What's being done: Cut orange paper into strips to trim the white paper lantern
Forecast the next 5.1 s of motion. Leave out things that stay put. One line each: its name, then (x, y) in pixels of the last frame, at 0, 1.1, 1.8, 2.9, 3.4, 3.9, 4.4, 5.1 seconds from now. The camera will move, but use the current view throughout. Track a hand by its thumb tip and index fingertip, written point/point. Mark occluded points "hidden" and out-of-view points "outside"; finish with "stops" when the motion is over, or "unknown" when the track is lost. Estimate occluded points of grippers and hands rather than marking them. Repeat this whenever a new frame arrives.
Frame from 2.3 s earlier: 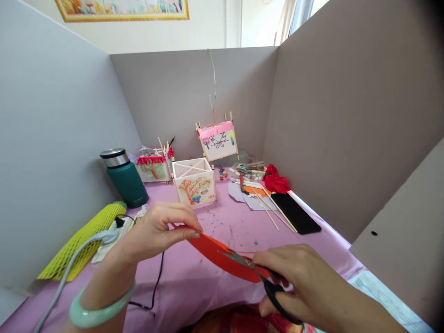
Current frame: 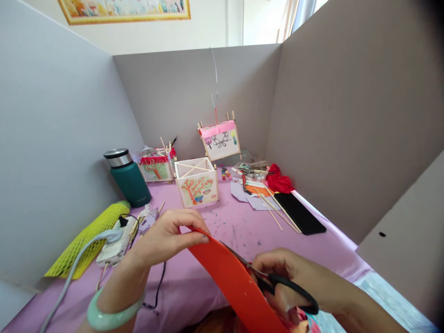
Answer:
black-handled scissors: (267, 280) (264, 279) (261, 280) (256, 270) (309, 215) (266, 232) (264, 227) (270, 224)
wide orange paper sheet: (232, 280) (229, 280) (230, 282) (229, 280) (246, 230) (217, 226) (218, 225) (224, 226)
narrow orange paper strip: hidden hidden hidden hidden (250, 213) (226, 227) (228, 224) (229, 240)
left hand: (209, 236)/(209, 241) (212, 239)/(211, 243) (216, 244)/(215, 246) (219, 244)/(217, 245) (209, 206)/(212, 207) (206, 248)/(212, 240) (210, 237)/(213, 237) (205, 231)/(205, 226)
right hand: (266, 312)/(255, 292) (264, 316)/(252, 291) (259, 317)/(247, 290) (255, 300)/(241, 283) (297, 222)/(290, 212) (254, 234)/(256, 228) (256, 227)/(257, 225) (261, 222)/(261, 221)

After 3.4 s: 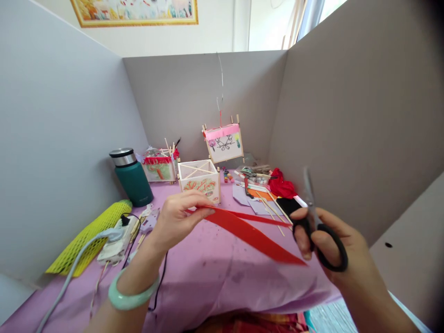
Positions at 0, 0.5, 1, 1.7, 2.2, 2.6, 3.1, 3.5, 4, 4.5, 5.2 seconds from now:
black-handled scissors: (314, 223) (268, 237) (266, 233) (272, 230) (270, 231) (270, 230) (269, 230) (269, 230) (281, 224) (275, 228) (270, 231)
wide orange paper sheet: (250, 235) (220, 229) (221, 227) (227, 229) (222, 224) (221, 212) (155, 182) (159, 212) (161, 221) stops
narrow orange paper strip: (253, 218) (227, 230) (230, 227) (230, 245) (230, 245) (230, 245) (230, 245) (230, 245) (234, 243) (238, 239) (195, 184)
left hand: (212, 209)/(215, 210) (207, 251)/(213, 243) (211, 240)/(214, 240) (206, 234)/(206, 229) (202, 232)/(204, 224) (200, 217)/(204, 214) (134, 207)/(130, 198) (151, 207)/(146, 198) (215, 252)/(217, 249) (213, 243)/(217, 247) (180, 188)/(176, 189)
right hand: (301, 229)/(294, 218) (256, 239)/(258, 233) (258, 232)/(259, 230) (263, 227)/(263, 226) (262, 228)/(262, 227) (262, 229)/(263, 228) (262, 229)/(262, 227) (261, 229)/(261, 227) (272, 223)/(273, 218) (263, 230)/(268, 224) (260, 231)/(263, 226)

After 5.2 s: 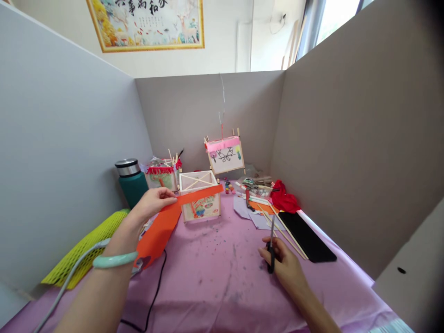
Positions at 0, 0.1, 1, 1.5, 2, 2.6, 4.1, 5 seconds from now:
black-handled scissors: (271, 248) (271, 248) (230, 193) (232, 195) (230, 196) (231, 196) (204, 226) (202, 226)
narrow orange paper strip: (194, 195) (194, 195) (194, 202) (193, 194) (191, 227) (195, 205) (190, 194) (190, 194)
left hand: (180, 199)/(176, 200) (179, 199)/(175, 200) (177, 211)/(183, 204) (170, 189)/(167, 186) (212, 207)/(206, 213) (193, 209)/(189, 215) (184, 197)/(178, 198) (181, 195)/(177, 192)
right hand: (260, 248)/(264, 242) (260, 247)/(264, 242) (222, 192)/(228, 187) (222, 198)/(227, 192) (221, 197)/(225, 191) (222, 198)/(226, 192) (197, 232)/(197, 223) (196, 233)/(194, 225)

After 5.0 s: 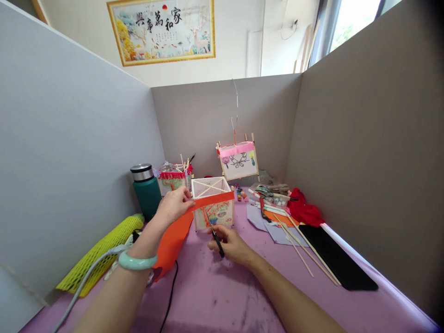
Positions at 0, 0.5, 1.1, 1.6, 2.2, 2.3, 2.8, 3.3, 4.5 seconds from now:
black-handled scissors: (216, 238) (211, 236) (207, 231) (202, 227) (201, 227) (201, 227) (201, 227) (209, 231) (258, 223)
narrow orange paper strip: (203, 202) (201, 202) (202, 201) (202, 201) (202, 200) (201, 201) (199, 201) (180, 213) (242, 275)
left hand: (194, 202)/(190, 199) (191, 202)/(188, 200) (193, 202)/(189, 198) (193, 202)/(188, 198) (193, 201)/(188, 198) (193, 202)/(188, 198) (193, 202)/(188, 198) (189, 203)/(185, 202) (237, 282)/(232, 276)
right hand: (209, 245)/(207, 235) (204, 240)/(202, 235) (199, 236)/(199, 232) (196, 229)/(195, 230) (192, 228)/(194, 227) (191, 230)/(193, 227) (192, 229)/(194, 228) (200, 232)/(204, 229) (248, 226)/(251, 221)

